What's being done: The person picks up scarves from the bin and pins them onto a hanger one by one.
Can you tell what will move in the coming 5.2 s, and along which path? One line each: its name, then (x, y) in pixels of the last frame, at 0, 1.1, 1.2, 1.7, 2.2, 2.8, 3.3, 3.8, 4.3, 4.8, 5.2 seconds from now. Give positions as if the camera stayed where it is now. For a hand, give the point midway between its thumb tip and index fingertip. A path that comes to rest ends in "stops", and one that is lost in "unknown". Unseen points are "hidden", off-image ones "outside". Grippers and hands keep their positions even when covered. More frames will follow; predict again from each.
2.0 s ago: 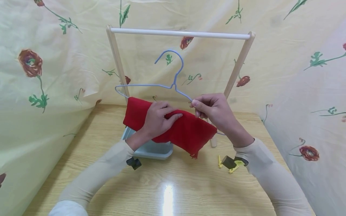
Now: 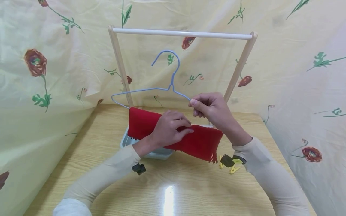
blue wire hanger: (171, 85) (178, 85) (177, 85) (179, 83) (178, 85) (177, 86) (177, 91) (180, 86) (179, 86) (174, 93) (177, 92)
left hand: (198, 129) (180, 119) (179, 117) (177, 118) (174, 119) (173, 120) (173, 116) (172, 117) (168, 121) (168, 111) (168, 117)
right hand: (196, 105) (200, 103) (199, 104) (201, 104) (200, 104) (200, 105) (201, 109) (204, 106) (202, 104) (199, 110) (202, 109)

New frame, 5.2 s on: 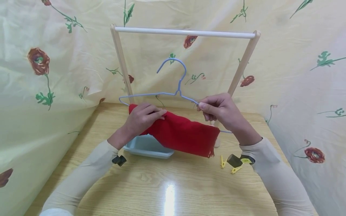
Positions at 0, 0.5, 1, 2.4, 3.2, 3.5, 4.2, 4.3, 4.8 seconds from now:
blue wire hanger: (179, 91) (182, 86) stops
left hand: (170, 116) (173, 120) (171, 119) (146, 118) (147, 116) (145, 115) (143, 117) (142, 116) (132, 111)
right hand: (204, 108) (206, 106) (204, 104) (205, 102) (203, 102) (204, 100) stops

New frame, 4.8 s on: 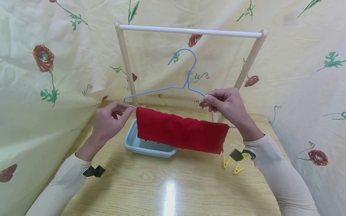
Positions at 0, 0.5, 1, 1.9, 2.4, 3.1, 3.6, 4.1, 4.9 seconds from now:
blue wire hanger: (187, 83) (185, 84) (183, 85) (182, 86) (183, 84) (184, 83) (182, 81) stops
red scarf: (182, 131) (181, 131) (180, 133) (179, 133) (179, 133) (179, 131) (177, 128) (175, 128) (174, 128)
left hand: (135, 109) (139, 94) (155, 93) (159, 97) (159, 95) (160, 93) (158, 91) (156, 91) (155, 91)
right hand: (209, 99) (208, 99) (206, 101) (205, 101) (205, 100) (207, 100) (219, 94) (239, 100) (247, 137)

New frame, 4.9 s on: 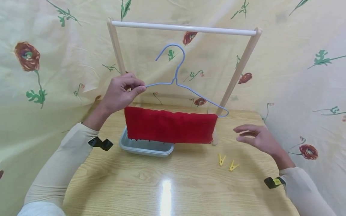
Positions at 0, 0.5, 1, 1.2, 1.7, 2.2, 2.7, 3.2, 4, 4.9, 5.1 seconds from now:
yellow clothespin: (233, 166) (233, 166) (233, 166) (233, 166) (234, 168) (233, 164) (236, 153) (238, 137) (229, 122) (202, 102) (194, 99)
right hand: (242, 135) (240, 157) (240, 164) (239, 164) (239, 166) (240, 163) (242, 153) (246, 138) (237, 121) (209, 100) (201, 97)

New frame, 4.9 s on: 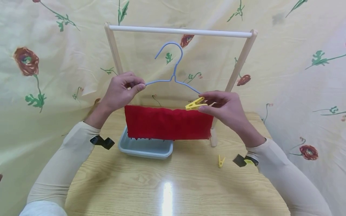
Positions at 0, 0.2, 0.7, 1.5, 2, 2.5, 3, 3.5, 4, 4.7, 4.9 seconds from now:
blue wire hanger: (174, 76) (174, 76) (174, 75) (172, 70) (172, 70) (173, 69) (174, 70) (173, 71) (171, 71) stops
red scarf: (169, 124) (169, 124) (170, 123) (173, 121) (173, 120) (174, 119) (174, 120) (173, 120) (173, 121) (171, 120) (170, 120)
yellow clothespin: (195, 104) (188, 101) (171, 98) (148, 99) (137, 104) (135, 103) (132, 104) (131, 105) (130, 104) (131, 101) (129, 102)
right hand: (206, 102) (198, 99) (178, 95) (152, 95) (141, 96) (138, 96) (137, 94) (135, 98) (133, 100) stops

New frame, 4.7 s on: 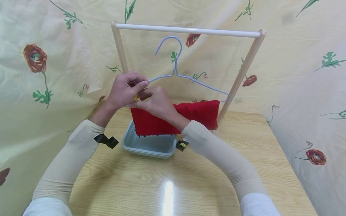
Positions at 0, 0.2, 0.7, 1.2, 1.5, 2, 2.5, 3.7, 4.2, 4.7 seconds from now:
yellow clothespin: (136, 100) (134, 100) (132, 100) (128, 100) stops
right hand: (138, 101) (140, 100) (157, 97) (186, 100) (202, 109) (219, 128) (227, 144) (229, 160) (230, 163) (232, 161)

